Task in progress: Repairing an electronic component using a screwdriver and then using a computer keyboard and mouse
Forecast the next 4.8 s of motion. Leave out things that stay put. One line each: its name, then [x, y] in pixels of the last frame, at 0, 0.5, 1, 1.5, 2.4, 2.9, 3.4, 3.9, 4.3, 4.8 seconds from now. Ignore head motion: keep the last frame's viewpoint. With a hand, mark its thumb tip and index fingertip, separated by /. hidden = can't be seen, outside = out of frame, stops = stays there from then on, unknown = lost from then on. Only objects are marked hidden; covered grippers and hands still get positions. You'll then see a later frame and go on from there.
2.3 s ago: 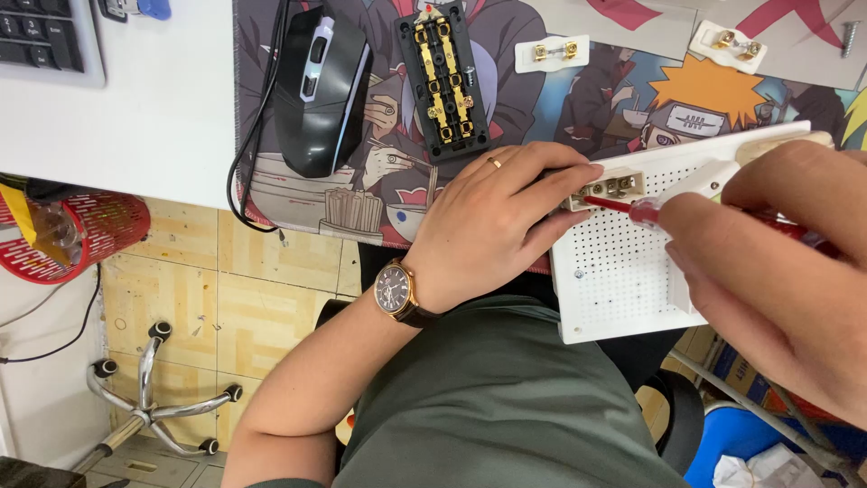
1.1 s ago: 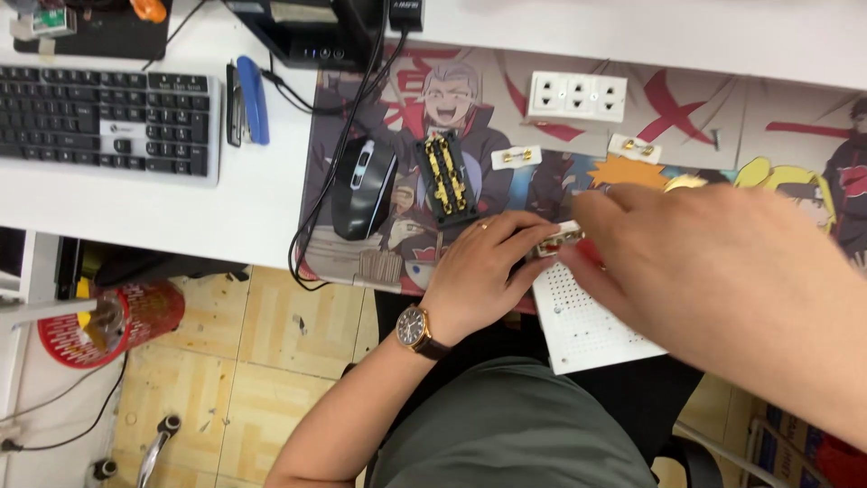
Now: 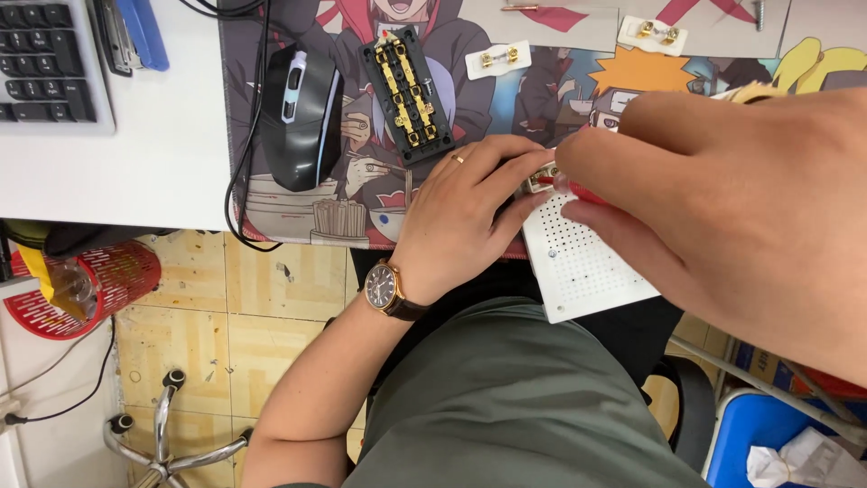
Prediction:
red screwdriver: [577, 188] [621, 157] [614, 189] hidden hidden hidden [581, 164] [609, 162] [596, 164] [606, 159]
cream fuse holder base: [546, 178] [559, 170] [559, 171] [563, 164] [547, 169] [545, 170] [545, 171] [544, 171] [556, 173] [557, 173]
right hand: [581, 186]/[624, 183] [615, 162]/[646, 139] [598, 201]/[647, 184] unknown

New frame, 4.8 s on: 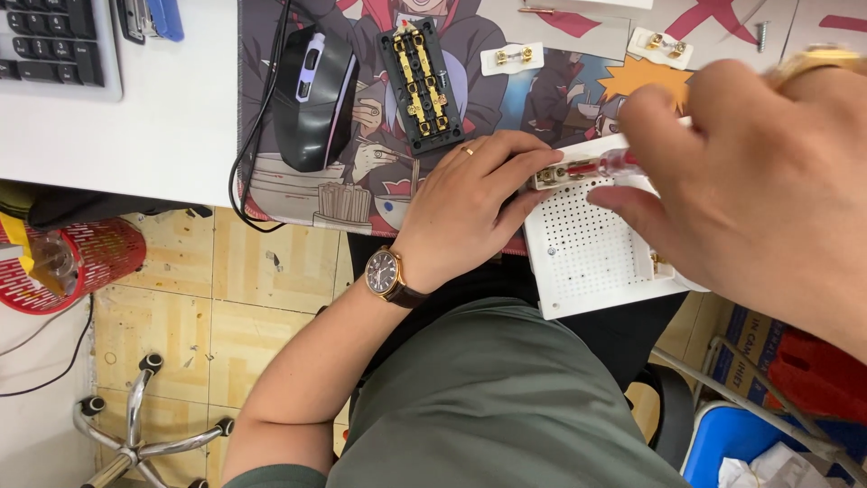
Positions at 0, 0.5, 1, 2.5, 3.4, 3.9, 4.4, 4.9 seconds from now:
red screwdriver: [616, 163] [612, 164] [595, 170] [633, 166] [599, 171] [668, 161] [608, 169] [632, 168]
right hand: [601, 172]/[688, 166] [651, 143]/[679, 142] [635, 154]/[658, 149] [621, 200]/[694, 157] [651, 155]/[597, 143] [679, 165]/[577, 141] [654, 178]/[603, 124] [630, 183]/[673, 147]

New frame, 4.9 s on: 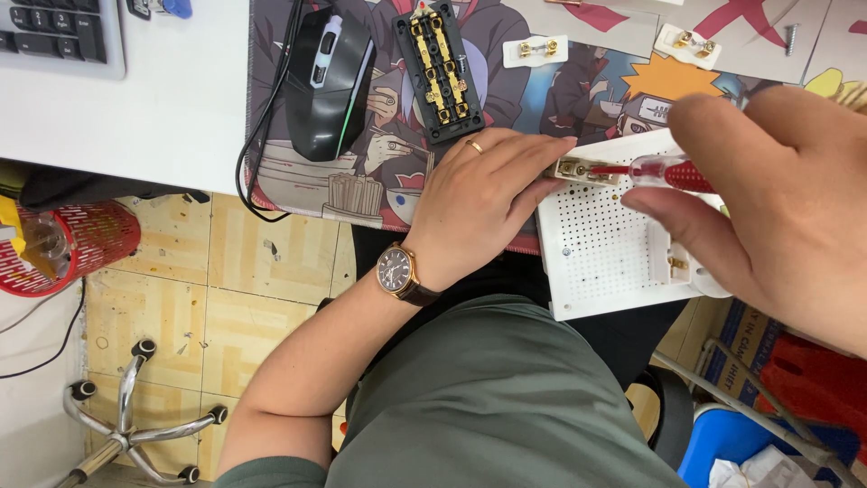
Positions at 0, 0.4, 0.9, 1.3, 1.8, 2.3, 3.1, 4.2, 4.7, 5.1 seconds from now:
cream fuse holder base: [588, 171] [589, 170] [588, 170] [588, 168] [589, 169] [588, 168] [589, 170] [567, 130] [564, 126] [556, 117]
left hand: [561, 184]/[570, 141] [559, 183]/[568, 148] [571, 188]/[577, 152] [571, 186]/[576, 145] [571, 184]/[577, 143] [571, 185]/[574, 141] [570, 184]/[575, 142] [552, 148]/[568, 111] [562, 144]/[573, 112] [551, 139]/[553, 97]
right hand: [650, 186]/[696, 151] [675, 157]/[664, 165] [645, 191]/[726, 187] [644, 199]/[714, 153] [662, 182]/[668, 125] [645, 194]/[700, 138] [661, 170]/[662, 125] unknown

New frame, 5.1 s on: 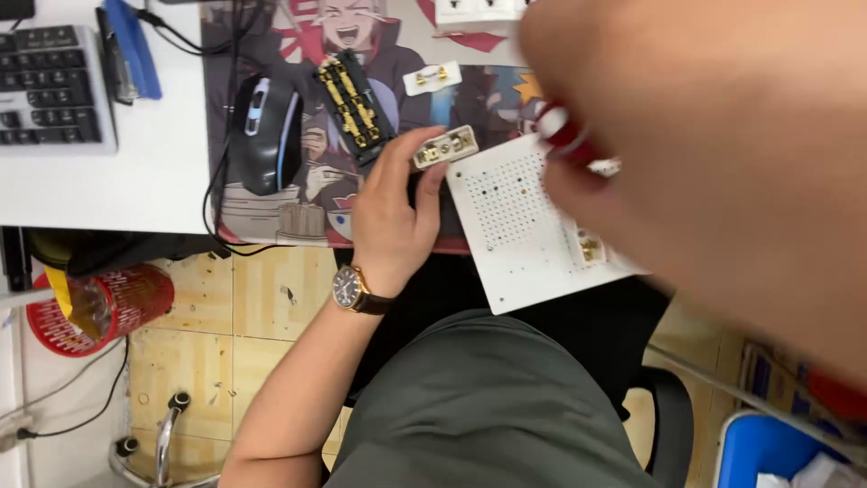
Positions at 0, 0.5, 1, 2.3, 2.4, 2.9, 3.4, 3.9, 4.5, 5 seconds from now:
red screwdriver: hidden [530, 172] hidden hidden hidden hidden hidden [764, 238] [792, 249] [746, 275]
cream fuse holder base: [446, 146] [442, 157] [440, 156] [466, 124] [460, 120] [452, 126] [452, 126] [454, 130] [500, 196] [509, 215]
white perforated board with switches: [558, 210] [553, 229] [555, 222] [565, 207] [565, 207] [565, 212] [570, 220] stops
left hand: [436, 164]/[435, 131] [426, 177]/[422, 142] [424, 175]/[420, 141] [451, 137]/[448, 112] [444, 136]/[439, 96] [470, 222]/[469, 188] [473, 250]/[469, 196] [437, 145]/[432, 109] [484, 211]/[484, 188] [499, 225]/[495, 201]

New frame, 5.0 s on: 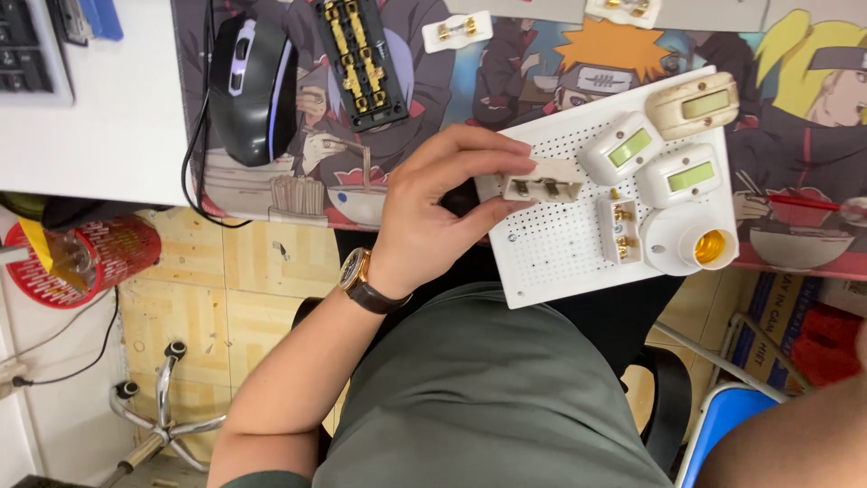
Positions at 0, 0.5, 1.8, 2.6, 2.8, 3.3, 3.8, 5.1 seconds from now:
red screwdriver: [789, 255] [732, 288] [736, 243] [717, 251] [721, 255] [704, 258] [696, 264] [618, 229]
cream fuse holder base: [540, 183] [545, 190] hidden hidden hidden hidden [521, 200] [516, 202]
left hand: [530, 196]/[529, 168] [532, 199]/[540, 174] [486, 186]/[641, 175] [492, 176]/[624, 171] [504, 183]/[612, 167] [508, 178]/[600, 170] [492, 200]/[509, 176] [500, 211]/[524, 187]

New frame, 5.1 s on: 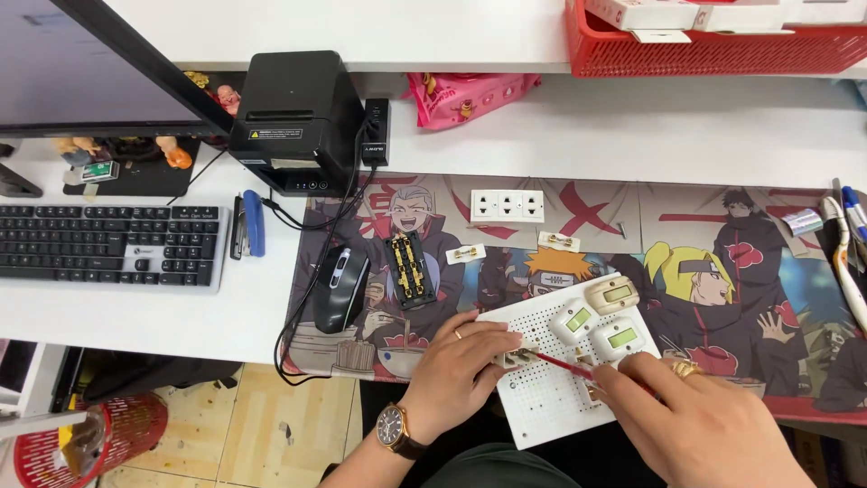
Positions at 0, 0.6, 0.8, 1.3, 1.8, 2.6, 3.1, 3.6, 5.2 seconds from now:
red screwdriver: [585, 371] [603, 373] [638, 370] [775, 323] [739, 313] [729, 281] [724, 280] [711, 296] [711, 296]
cream fuse holder base: [515, 357] [514, 356] [515, 356] [518, 356] [519, 350] [514, 235] stops
left hand: [504, 363]/[518, 344] [517, 367]/[517, 344] [517, 367]/[516, 344] [522, 369]/[521, 343] [517, 361]/[515, 334] [511, 248]/[510, 230] [501, 418]/[477, 434] [522, 436]/[535, 430] [383, 386]/[403, 375]
right hand: [616, 397]/[608, 374] [615, 395]/[625, 367] [653, 391]/[658, 367] [802, 333]/[795, 318] [759, 316]/[758, 311] [737, 307]/[744, 286] [729, 307]/[742, 287] [767, 410]/[754, 406] unknown

